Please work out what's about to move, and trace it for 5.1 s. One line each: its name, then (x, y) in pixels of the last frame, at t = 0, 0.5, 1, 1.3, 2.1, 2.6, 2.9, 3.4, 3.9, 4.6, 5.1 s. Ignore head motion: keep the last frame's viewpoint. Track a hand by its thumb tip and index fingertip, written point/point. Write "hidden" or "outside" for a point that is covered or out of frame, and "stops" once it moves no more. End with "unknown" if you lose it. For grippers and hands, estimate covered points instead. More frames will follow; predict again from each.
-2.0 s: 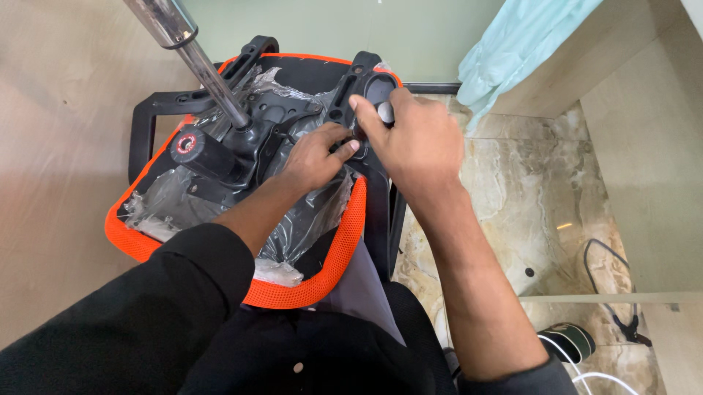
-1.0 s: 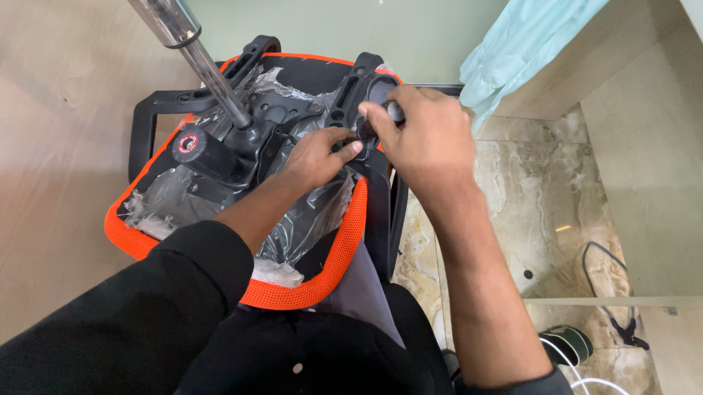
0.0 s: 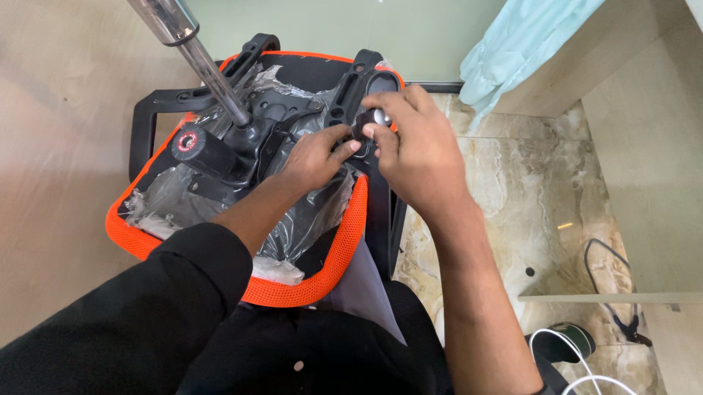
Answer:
black and red screwdriver: (368, 123) (369, 130) (369, 129) (379, 124) (377, 111) (374, 89) (310, 109) (287, 101) (269, 107) (302, 119) (299, 123)
orange and black office chair seat: (264, 170) (264, 170) (264, 170) (264, 170) (264, 170) (257, 173) (253, 179) (245, 181) (245, 180) (245, 179) (241, 175)
left hand: (357, 145)/(350, 135) (356, 145)/(352, 137) (355, 142)/(353, 134) (358, 147)/(353, 137) (354, 143)/(353, 134) (282, 172)/(286, 137) (256, 165)/(254, 150) (242, 156)/(251, 140) (245, 165)/(255, 155) (251, 164)/(265, 159) (272, 177)/(279, 160)
right hand: (372, 128)/(366, 104) (381, 129)/(371, 110) (389, 136)/(368, 110) (375, 115)/(409, 124) (367, 108)/(382, 86) (352, 85)/(386, 51) (291, 106)/(313, 72) (274, 92)/(293, 71) (254, 106)/(264, 79) (294, 104)/(307, 85) (302, 128)/(302, 89)

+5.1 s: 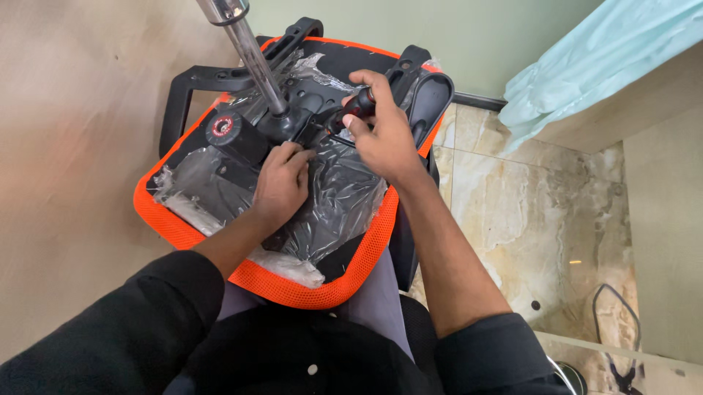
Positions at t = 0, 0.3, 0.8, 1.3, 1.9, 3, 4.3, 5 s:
black and red screwdriver: (346, 114) (344, 118) (346, 126) (347, 128) (337, 135) (315, 135) (325, 136) (319, 132)
left hand: (306, 165)/(316, 149) (320, 149)/(317, 139) (318, 147)/(318, 141) (310, 158)/(321, 135) (324, 150)/(322, 145) (310, 152)/(312, 144) (311, 155)/(309, 146) (313, 148)/(309, 143)
right hand: (349, 120)/(355, 80) (330, 119)/(366, 103) (334, 123)/(355, 103) (338, 125)/(358, 108) (341, 131)/(357, 128) (301, 136)/(310, 129) (331, 142)/(326, 121) (322, 110)/(351, 117)

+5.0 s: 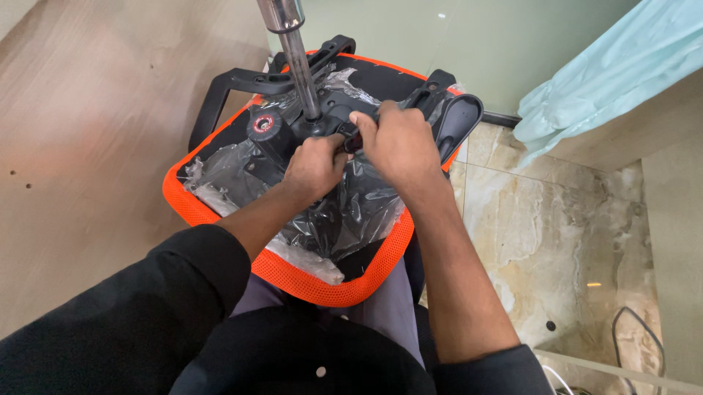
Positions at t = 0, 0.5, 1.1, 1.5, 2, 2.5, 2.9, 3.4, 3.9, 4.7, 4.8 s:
right hand: (360, 119)/(386, 128) (355, 119)/(389, 125) (361, 123)/(391, 137) (365, 121)/(392, 130) (359, 137)/(383, 143) (361, 132)/(387, 140) (353, 139)/(375, 124) (358, 146)/(375, 131) (362, 145)/(380, 127) (369, 112)/(397, 132) (363, 122)/(376, 103)

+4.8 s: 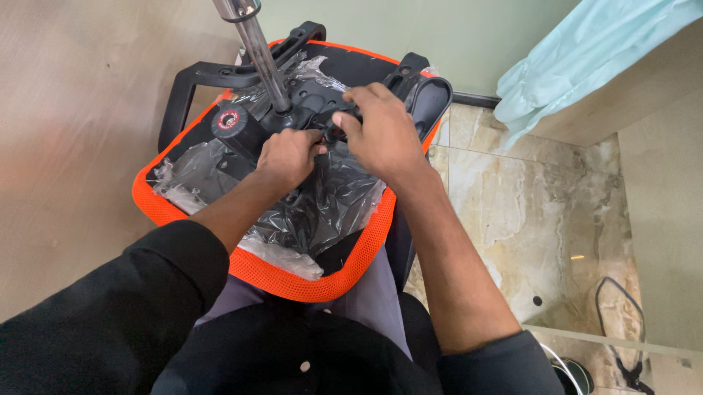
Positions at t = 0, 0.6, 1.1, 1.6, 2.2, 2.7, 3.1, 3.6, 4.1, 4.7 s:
right hand: (332, 109)/(345, 88) (345, 132)/(343, 104) (348, 133)/(342, 110) (337, 142)/(338, 121) (334, 121)/(360, 116) (342, 114)/(362, 105) (345, 131)/(352, 111) (337, 132)/(348, 112) (344, 133)/(361, 118) (331, 123)/(360, 127)

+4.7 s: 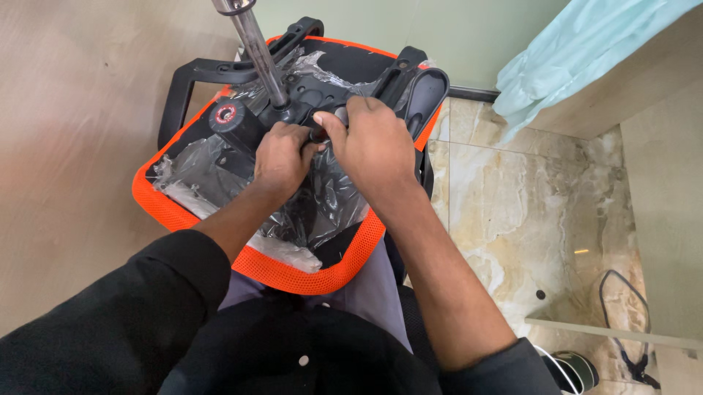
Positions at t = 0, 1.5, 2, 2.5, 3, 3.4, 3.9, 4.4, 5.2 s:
left hand: (319, 147)/(312, 138) (317, 150)/(313, 136) (322, 149)/(311, 142) (324, 147)/(317, 123) (323, 150)/(316, 137) (322, 148)/(311, 138) (323, 150)/(310, 134) (324, 149)/(317, 137) (321, 144)/(316, 139)
right hand: (324, 119)/(353, 122) (312, 110)/(341, 110) (318, 115)/(344, 117) (315, 122)/(341, 117) (325, 115)/(345, 116) (330, 117)/(334, 103) (318, 119)/(325, 101) (317, 110)/(333, 96) (335, 138)/(342, 111)

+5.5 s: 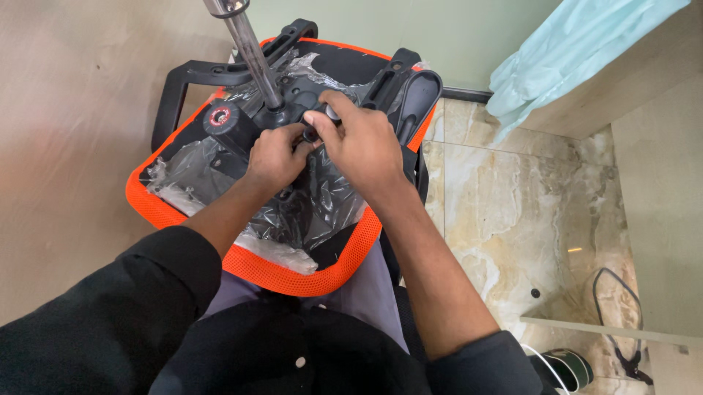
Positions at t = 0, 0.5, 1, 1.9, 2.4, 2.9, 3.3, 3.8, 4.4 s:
left hand: (315, 143)/(307, 137) (320, 146)/(311, 137) (321, 146)/(313, 136) (324, 155)/(316, 130) (323, 152)/(308, 135) (324, 150)/(309, 142) (326, 148)/(316, 135) (326, 157)/(315, 146) (324, 150)/(312, 139)
right hand: (320, 129)/(330, 113) (316, 125)/(331, 101) (319, 121)/(343, 128) (328, 118)/(339, 100) (321, 118)/(347, 116) (331, 113)/(358, 123) (317, 124)/(328, 100) (332, 129)/(337, 110) (325, 113)/(349, 122)

